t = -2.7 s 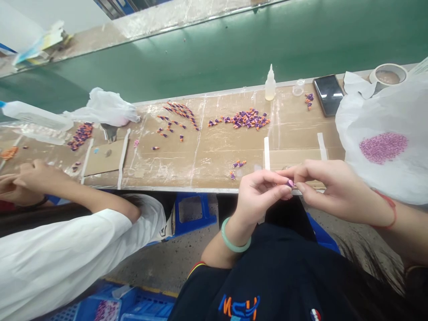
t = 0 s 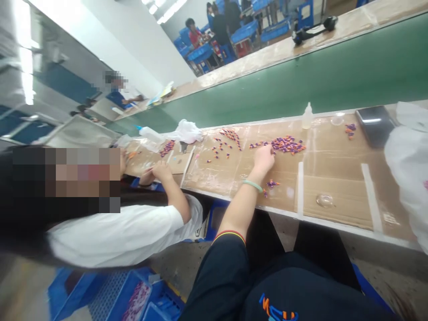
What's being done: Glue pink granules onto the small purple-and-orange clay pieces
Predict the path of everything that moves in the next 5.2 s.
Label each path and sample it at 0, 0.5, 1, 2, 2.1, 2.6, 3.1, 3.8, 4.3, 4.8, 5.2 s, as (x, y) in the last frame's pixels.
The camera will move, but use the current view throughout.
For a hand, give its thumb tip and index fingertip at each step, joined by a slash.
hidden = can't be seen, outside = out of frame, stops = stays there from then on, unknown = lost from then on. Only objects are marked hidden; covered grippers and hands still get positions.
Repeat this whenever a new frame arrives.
purple-and-orange clay piece: hidden hidden (290, 183) (384, 210) (383, 208) (375, 218) (364, 220) (305, 202) (304, 200) (322, 202) (328, 207)
pink granule: hidden hidden outside (390, 209) (389, 208) (380, 217) (369, 220) hidden hidden (335, 204) (335, 208)
left hand: (272, 155)/(274, 154) (287, 171)/(284, 171) (294, 183)/(288, 182) (393, 216)/(385, 220) (390, 214)/(382, 219) (383, 220)/(365, 220) (364, 225)/(356, 224) (309, 205)/(306, 202) (308, 203)/(305, 200) (327, 209)/(320, 201) (332, 215)/(326, 205)

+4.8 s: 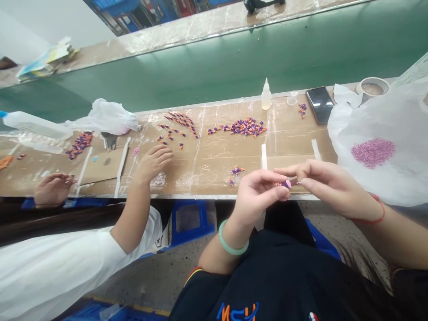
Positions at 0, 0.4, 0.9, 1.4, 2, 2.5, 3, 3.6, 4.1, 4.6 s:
purple-and-orange clay piece: (286, 184) (291, 188) (293, 187) (294, 187) (295, 186) (295, 185) (277, 179) hidden hidden hidden
purple-and-orange clay piece: hidden hidden hidden hidden hidden hidden hidden hidden (224, 136) (224, 151)
left hand: (291, 191)/(284, 183) (296, 195)/(289, 186) (298, 196)/(292, 187) (299, 193)/(292, 186) (302, 193)/(292, 189) (303, 192)/(293, 188) (280, 183)/(274, 177) (223, 131)/(226, 130) (223, 140)/(225, 138) (228, 146)/(218, 143)
right hand: (297, 179)/(304, 191) (300, 186)/(306, 198) (301, 187)/(304, 198) (301, 188)/(306, 198) (299, 190)/(308, 198) (299, 188)/(303, 196) (299, 184)/(297, 184) (340, 166)/(335, 165) unknown

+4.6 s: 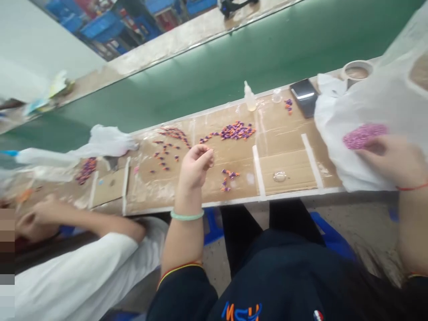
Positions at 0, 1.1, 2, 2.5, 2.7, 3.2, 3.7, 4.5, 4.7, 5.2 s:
purple-and-orange clay piece: (211, 160) (274, 186) (301, 185) (319, 185) (318, 179) (315, 177) (314, 184) (274, 177) (266, 184) (281, 195)
pink granule: hidden (363, 150) (340, 158) (323, 164) (320, 173) (317, 175) (317, 181) (298, 186) (294, 187) (283, 190)
left hand: (214, 155)/(205, 154) (277, 183)/(273, 184) (328, 184)/(326, 183) (324, 182)/(321, 183) (326, 177)/(320, 179) (323, 176)/(313, 180) (312, 180)/(312, 187) (279, 179)/(273, 178) (269, 183)/(266, 185) (285, 186)/(281, 194)
right hand: (354, 152)/(360, 150) (362, 149)/(376, 145) (331, 180)/(316, 179) (333, 167)/(331, 173) (322, 171)/(320, 175) (320, 176)/(315, 177) (319, 180)/(318, 186) (301, 173)/(307, 181) (290, 173)/(301, 176) (287, 188)/(286, 193)

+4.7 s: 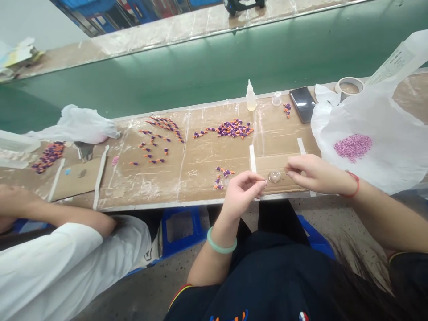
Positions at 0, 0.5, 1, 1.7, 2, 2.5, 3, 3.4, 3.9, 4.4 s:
purple-and-orange clay piece: (265, 183) (281, 195) (281, 185) (254, 186) (254, 187) (257, 185) (270, 190) (270, 189) (272, 189) (274, 188)
pink granule: (294, 187) (283, 189) hidden hidden hidden (274, 178) (277, 189) stops
left hand: (269, 182)/(264, 184) (286, 185)/(279, 193) (280, 184)/(278, 192) (258, 185)/(255, 185) (257, 188)/(255, 187) (261, 189)/(258, 186) (276, 198)/(271, 193) (276, 198)/(271, 192) (276, 196)/(273, 191) (278, 194)/(273, 190)
right hand: (289, 173)/(300, 178) (287, 188)/(286, 193) (287, 184)/(290, 191) (280, 177)/(289, 180) (275, 175)/(282, 176) (275, 177)/(284, 182) (282, 186)/(291, 195) (281, 188)/(281, 196) (283, 189)/(285, 197) (282, 188)/(288, 196)

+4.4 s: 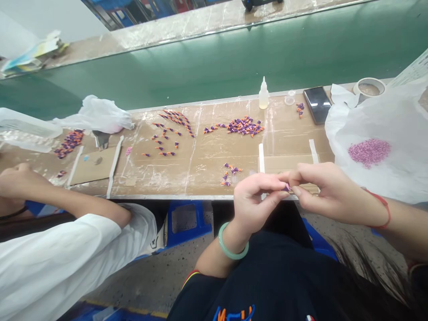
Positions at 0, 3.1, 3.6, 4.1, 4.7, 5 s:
purple-and-orange clay piece: hidden (236, 173) (255, 185) (259, 187) (305, 191) (325, 190)
pink granule: hidden hidden hidden (379, 161) (346, 183) (330, 191)
left hand: (290, 195)/(286, 191) (236, 178)/(230, 177) (256, 185)/(250, 185) (260, 185)/(254, 186) (310, 188)/(300, 192) (327, 193)/(321, 197)
right hand: (295, 189)/(302, 197) (367, 162)/(366, 161) (372, 158)/(372, 156) (379, 160)/(383, 156) (349, 184)/(360, 168) (335, 190)/(343, 187)

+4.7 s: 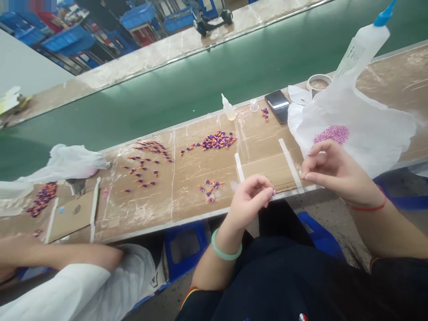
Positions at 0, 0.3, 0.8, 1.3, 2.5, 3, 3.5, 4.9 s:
purple-and-orange clay piece: (273, 192) (286, 188) (281, 188) (276, 188) (242, 189) (243, 190) (250, 194) (250, 189)
pink granule: (303, 177) (289, 188) (284, 189) (278, 186) hidden (257, 178) (256, 192) (252, 188)
left hand: (275, 188)/(271, 194) (288, 189)/(285, 194) (280, 192)/(278, 199) (279, 184)/(272, 192) (242, 187)/(243, 190) (243, 190)/(243, 189) (255, 201)/(249, 195) (252, 193)/(250, 190)
right hand: (305, 176)/(311, 160) (293, 186)/(297, 182) (289, 186)/(287, 191) (281, 185)/(282, 192) (261, 179)/(270, 181) (258, 179)/(267, 181) (257, 190)/(267, 196) (257, 189)/(259, 200)

